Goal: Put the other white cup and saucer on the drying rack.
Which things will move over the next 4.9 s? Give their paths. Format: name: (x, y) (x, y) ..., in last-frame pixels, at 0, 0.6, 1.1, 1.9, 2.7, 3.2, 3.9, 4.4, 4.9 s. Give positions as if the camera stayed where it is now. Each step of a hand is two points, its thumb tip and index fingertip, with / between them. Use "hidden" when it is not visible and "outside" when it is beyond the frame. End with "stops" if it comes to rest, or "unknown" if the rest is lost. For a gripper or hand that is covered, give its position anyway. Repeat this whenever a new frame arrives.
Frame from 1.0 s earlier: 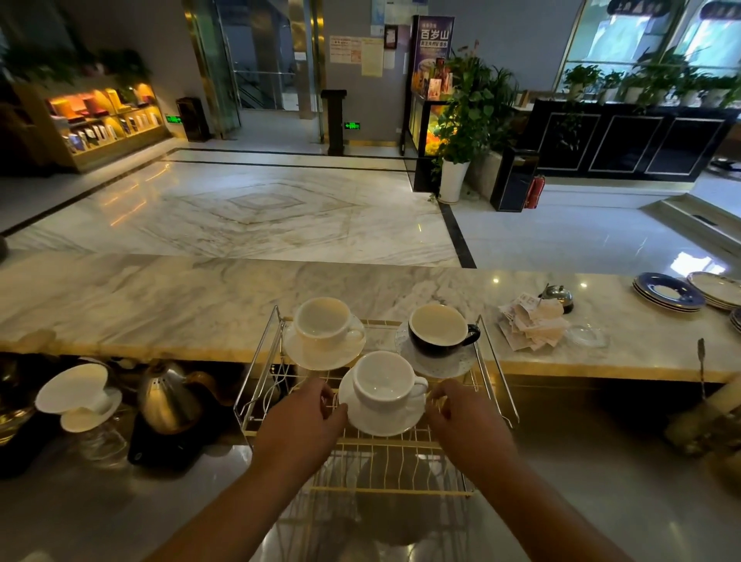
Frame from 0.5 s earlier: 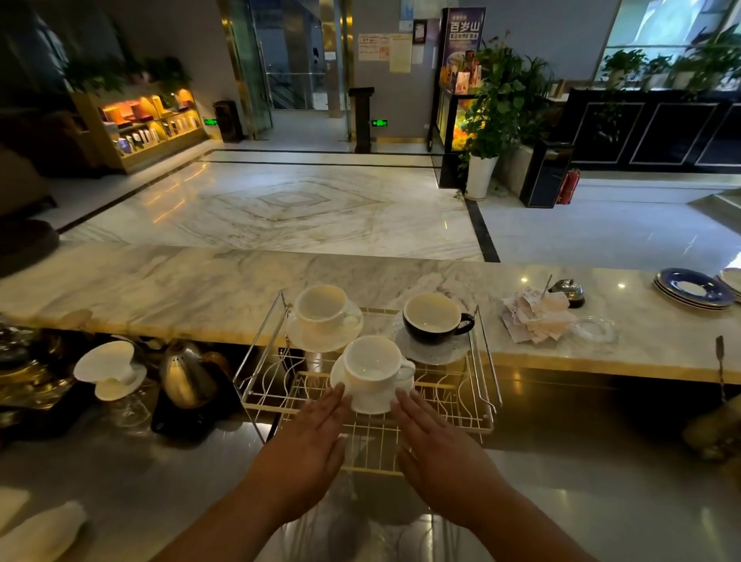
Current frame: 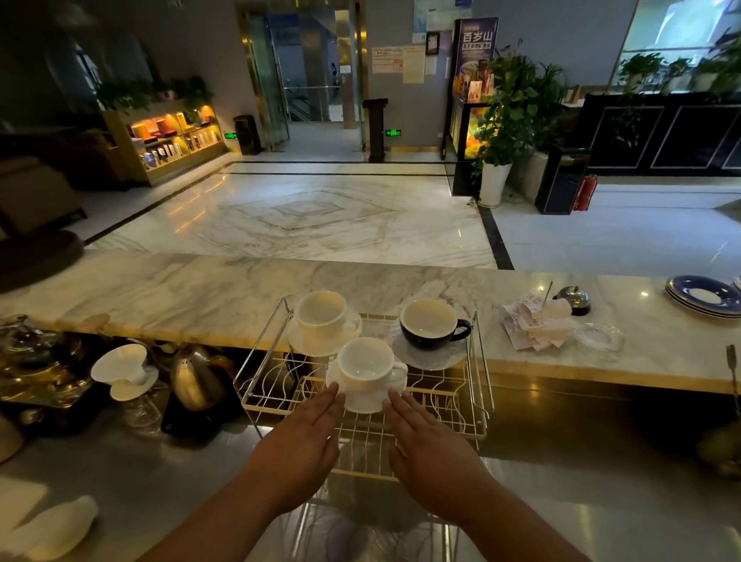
black cup with white interior: (428, 323) (428, 323) (418, 321) (417, 327) (390, 313) (390, 313) (390, 313) (390, 313) (406, 318)
left hand: (339, 430)/(339, 382) (323, 314)/(296, 293) (352, 299)/(309, 299) (328, 327)/(341, 287) (316, 331)/(327, 329) (326, 388)/(342, 371) (334, 354)/(346, 349) (322, 341)/(329, 344) (314, 327)/(308, 336)
right hand: (386, 440)/(384, 392) (416, 335)/(418, 309) (421, 350)/(408, 295) (387, 318)/(427, 303) (373, 295)/(378, 317) (373, 336)/(380, 335) (385, 383)/(390, 358) (405, 360)/(399, 361) (415, 344)/(417, 356)

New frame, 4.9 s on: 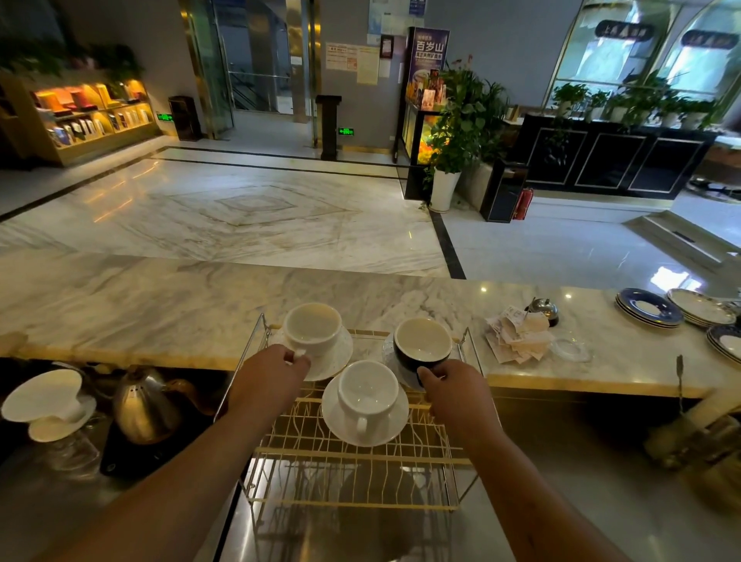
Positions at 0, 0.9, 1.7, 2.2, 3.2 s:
left hand: (307, 350)/(297, 360) (314, 360)/(300, 371) (307, 391)/(309, 415) (294, 379)/(301, 391) (300, 389)/(307, 394)
right hand: (421, 368)/(423, 382) (427, 368)/(432, 382) (418, 409)/(414, 425) (438, 395)/(427, 402) (435, 406)/(426, 412)

